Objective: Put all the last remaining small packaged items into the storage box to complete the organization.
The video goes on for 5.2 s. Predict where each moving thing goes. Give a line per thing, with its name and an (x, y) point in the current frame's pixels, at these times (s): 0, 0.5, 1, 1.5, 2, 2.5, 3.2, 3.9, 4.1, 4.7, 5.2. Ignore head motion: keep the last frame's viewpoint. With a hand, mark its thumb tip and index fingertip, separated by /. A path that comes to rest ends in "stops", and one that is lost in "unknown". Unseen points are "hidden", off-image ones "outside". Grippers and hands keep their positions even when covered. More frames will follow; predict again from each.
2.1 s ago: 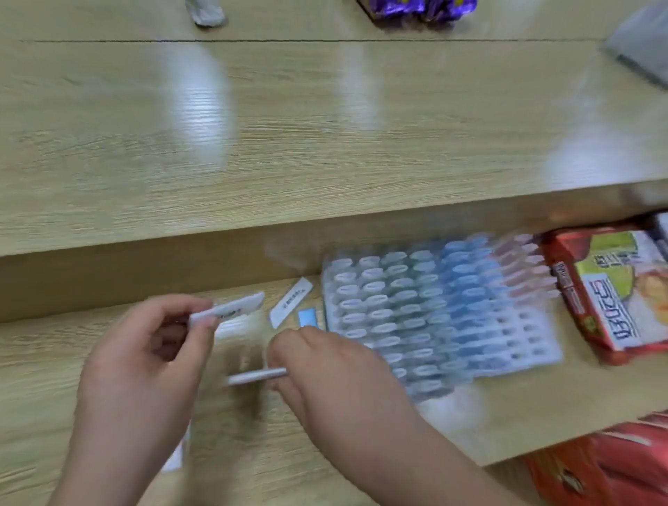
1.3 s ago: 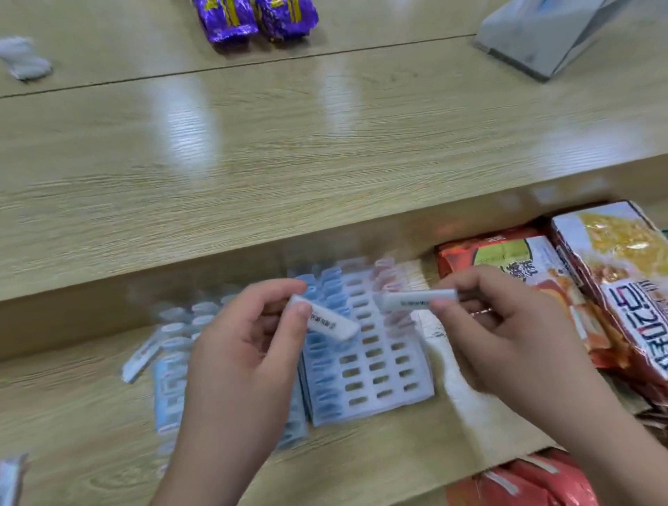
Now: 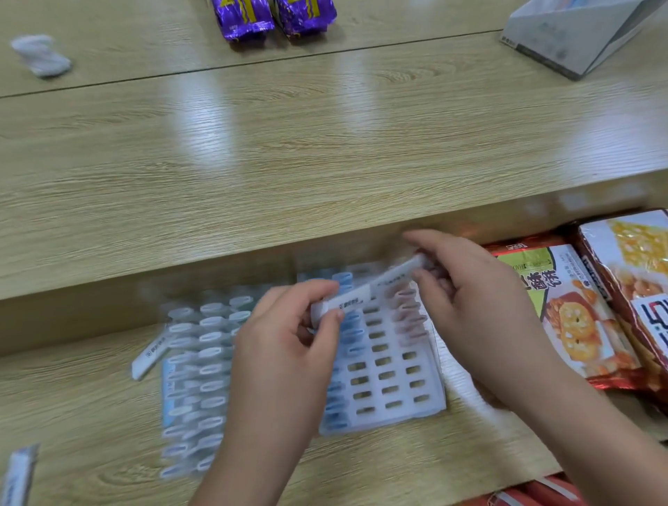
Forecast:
white wrapped eraser: (344, 303) (362, 297) (372, 283) hidden hidden hidden hidden hidden hidden hidden hidden
white wrapped eraser: (399, 274) (373, 271) stops
white wrapped eraser: (19, 477) (19, 477) (19, 477) (19, 477) (19, 477) (22, 448) (87, 377) (374, 306) (380, 306) (382, 312) hidden
white wrapped eraser: (150, 356) (150, 356) (150, 356) (150, 356) (150, 356) (128, 370) (253, 335) (389, 288) (388, 285) (383, 288) hidden
left hand: (344, 309)/(350, 289) (350, 297)/(353, 275) (359, 291)/(364, 289) (325, 299)/(324, 273) (5, 435)/outside (28, 454)/(27, 430) (87, 375)/(86, 365) (373, 307)/(373, 298) (382, 306)/(381, 295) (366, 328)/(365, 332) (316, 316)/(312, 307)
right hand: (419, 271)/(405, 237) (389, 267)/(391, 260) (388, 269)/(376, 270) (385, 285)/(370, 267) (87, 406)/(69, 387) (112, 371)/(121, 371) (232, 334)/(221, 318) (388, 291)/(389, 283) (389, 289)/(391, 281) (399, 294)/(388, 293) (413, 309)/(379, 286)

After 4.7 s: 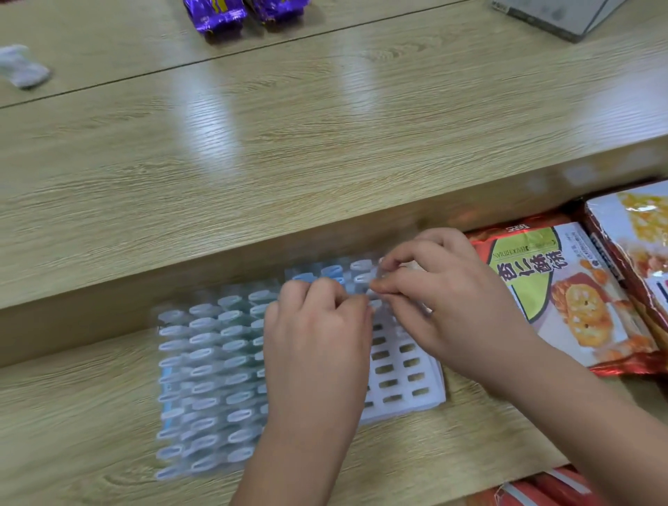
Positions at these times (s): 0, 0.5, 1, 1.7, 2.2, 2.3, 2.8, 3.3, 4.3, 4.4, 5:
blue wrapped eraser: (167, 396) (167, 396) (167, 396) (100, 414) (83, 425) (133, 411) (368, 360) (357, 355) hidden hidden hidden
left hand: (358, 322)/(356, 326) (300, 312)/(297, 304) (90, 413)/(82, 388) (50, 429)/(64, 398) (52, 412)/(71, 391) (70, 409)/(86, 384) (314, 388)/(326, 347) (324, 387)/(334, 342) unknown
right hand: (389, 285)/(379, 284) (403, 301)/(368, 278) (101, 402)/(106, 370) (129, 428)/(75, 385) (100, 433)/(84, 418) (149, 422)/(123, 404) (387, 359)/(383, 346) (388, 375)/(367, 359) unknown

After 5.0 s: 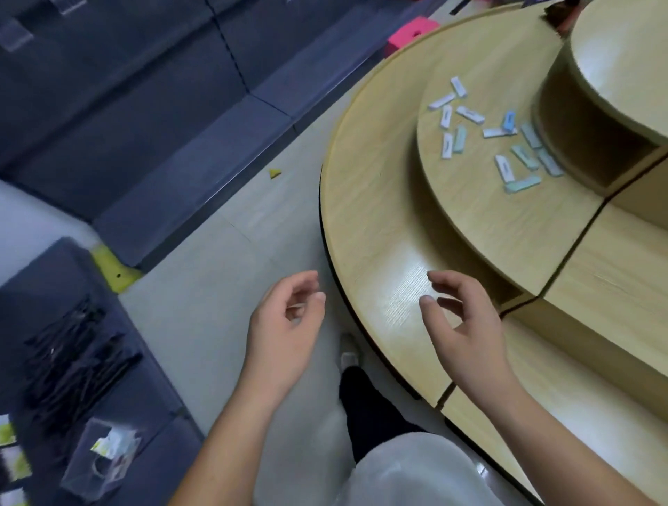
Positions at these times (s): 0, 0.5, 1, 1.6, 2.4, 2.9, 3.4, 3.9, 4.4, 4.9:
bunch of white and blue erasers: (464, 111) (464, 111) (464, 111) (464, 111) (465, 102) (489, 98) (493, 121) (496, 139) (489, 143) (491, 136)
bunch of green and white erasers: (525, 163) (525, 163) (525, 163) (525, 163) (525, 163) (525, 163) (525, 163) (453, 155) (462, 165) (469, 175)
left hand: (321, 295)/(324, 278) (262, 116)/(266, 100) (319, 40)/(327, 29) (408, 44)/(432, 27) (465, 94)/(481, 92) (493, 90)/(489, 87) (479, 115)/(505, 114) (479, 134)/(520, 134) (482, 137)/(504, 136) (488, 128)/(501, 129)
right hand: (425, 298)/(430, 278) (353, 146)/(353, 126) (352, 92)/(358, 79) (415, 98)/(439, 98) (471, 112)/(478, 118) (478, 138)/(487, 129) (478, 123)/(503, 130) (448, 136)/(478, 151) (461, 142)/(482, 163) (480, 153)/(478, 166)

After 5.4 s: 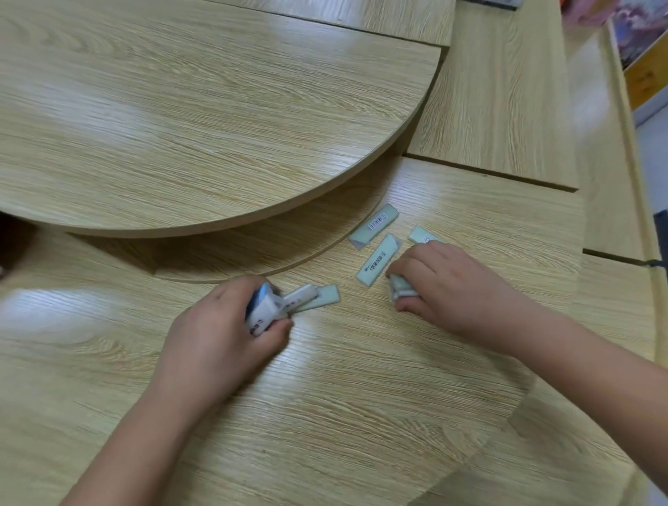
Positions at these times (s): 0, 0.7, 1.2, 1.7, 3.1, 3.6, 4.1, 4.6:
bunch of white and blue erasers: (269, 307) (227, 308) (355, 248) (391, 227) (365, 359) hidden outside outside
bunch of green and white erasers: (403, 287) (294, 305) (434, 233) (429, 244) (460, 295) outside outside outside
left hand: (289, 324)/(275, 296) (241, 333)/(229, 301) (361, 262)/(342, 249) (380, 238)/(372, 226) (369, 372)/(339, 368) outside outside outside
right hand: (397, 302)/(399, 271) (290, 321)/(299, 286) (421, 244)/(444, 223) (419, 254)/(438, 246) (460, 329)/(465, 319) unknown

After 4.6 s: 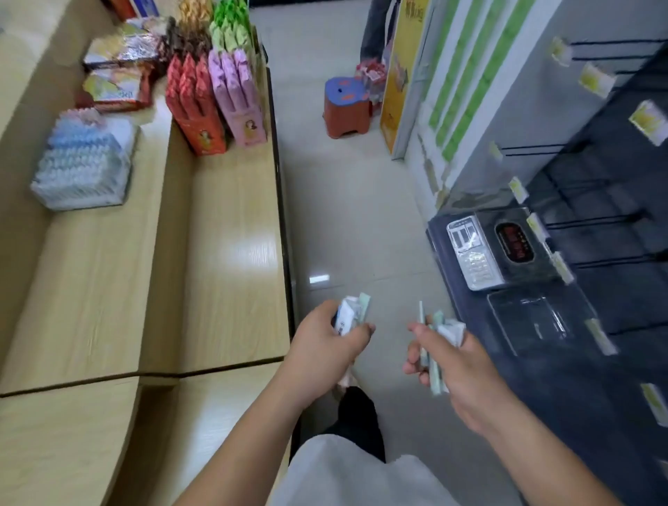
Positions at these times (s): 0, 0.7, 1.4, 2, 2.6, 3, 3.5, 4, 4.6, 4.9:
bunch of white and blue erasers: (352, 314) (264, 125) (131, 186) (78, 265) stops
bunch of green and white erasers: (440, 342) (315, 104) (173, 144) (78, 247) (77, 232) stops
white wrapped eraser: hidden hidden hidden hidden (85, 242) (90, 252) (41, 194) (59, 105) (61, 97) (65, 99)
white wrapped eraser: hidden hidden hidden hidden (81, 227) (93, 234) (52, 169) (81, 97) (86, 107) (77, 114)
left hand: (370, 324)/(355, 327) (275, 119)/(271, 132) (137, 177)/(144, 192) (100, 262)/(64, 283) (45, 257)/(16, 266) (107, 257)/(95, 270) (69, 209)/(55, 210) (78, 119)/(58, 111) (77, 114)/(68, 113) (78, 110)/(73, 110)
right hand: (410, 329)/(409, 339) (299, 105)/(287, 84) (165, 150)/(150, 143) (89, 240)/(62, 238) (78, 228)/(43, 216) (108, 232)/(97, 230) (58, 173)/(50, 172) (87, 95)/(73, 93) (92, 106)/(84, 102) (80, 110)/(76, 111)

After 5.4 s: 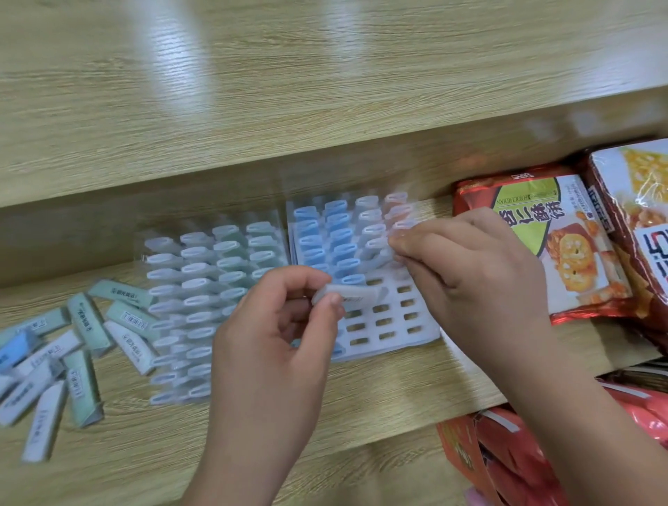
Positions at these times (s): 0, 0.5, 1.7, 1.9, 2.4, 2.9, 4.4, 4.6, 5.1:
white wrapped eraser: (348, 295) (362, 272) (380, 258) hidden hidden hidden (382, 259) stops
white wrapped eraser: (6, 387) (6, 387) (6, 387) (6, 387) outside outside (382, 303) (385, 299) (391, 290)
white wrapped eraser: (29, 392) (29, 392) (29, 392) (29, 392) (29, 392) (10, 398) (386, 277) stops
left hand: (334, 297)/(332, 279) (329, 281)/(327, 275) (324, 305)/(318, 275) (250, 326)/(248, 290) (11, 423)/outside outside (381, 312)/(384, 294) (391, 306)/(385, 292) (294, 309)/(303, 284)
right hand: (410, 239)/(408, 243) (394, 269)/(396, 252) (393, 273)/(381, 256) (316, 299)/(307, 282) (60, 379)/(57, 345) (32, 394)/(21, 375) (406, 290)/(384, 277) (409, 303)/(393, 279) (419, 303)/(414, 298)

